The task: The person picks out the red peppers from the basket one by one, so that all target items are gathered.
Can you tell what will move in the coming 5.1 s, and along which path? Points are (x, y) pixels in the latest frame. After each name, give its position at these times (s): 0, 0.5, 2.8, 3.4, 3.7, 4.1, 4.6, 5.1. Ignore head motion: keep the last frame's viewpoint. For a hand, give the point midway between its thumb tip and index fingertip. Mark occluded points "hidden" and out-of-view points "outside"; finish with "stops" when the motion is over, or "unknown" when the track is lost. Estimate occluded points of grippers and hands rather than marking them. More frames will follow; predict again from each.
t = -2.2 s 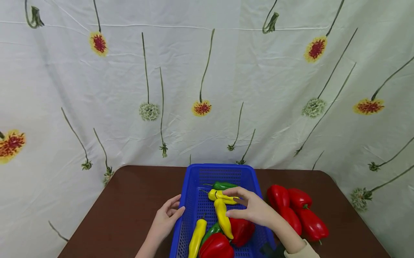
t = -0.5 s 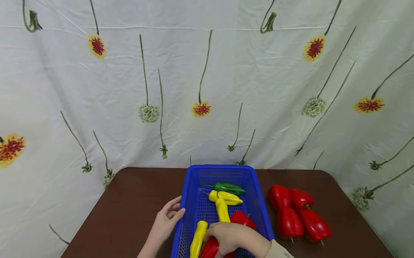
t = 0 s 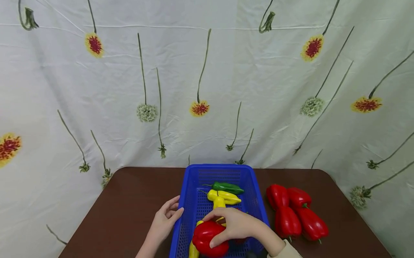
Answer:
red bell pepper: (211, 239) (229, 215) (300, 251) (298, 251) (301, 249) stops
right hand: (199, 231) (220, 203) (291, 246) (293, 244) (296, 242) (293, 225) (252, 202) (221, 202)

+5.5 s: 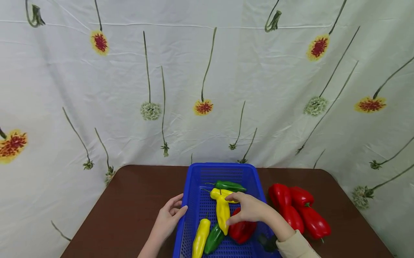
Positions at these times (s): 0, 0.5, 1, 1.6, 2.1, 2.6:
red bell pepper: (242, 227) (242, 226) (241, 226) (237, 223) (240, 213) (258, 204)
right hand: (217, 210) (224, 223) (229, 226) (225, 219) (231, 205) (250, 196)

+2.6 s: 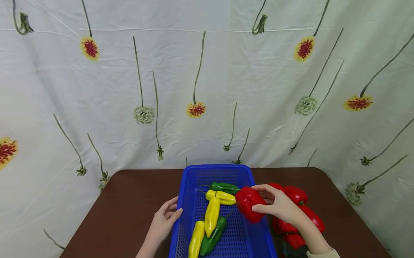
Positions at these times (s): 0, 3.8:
red bell pepper: (251, 204) (324, 246)

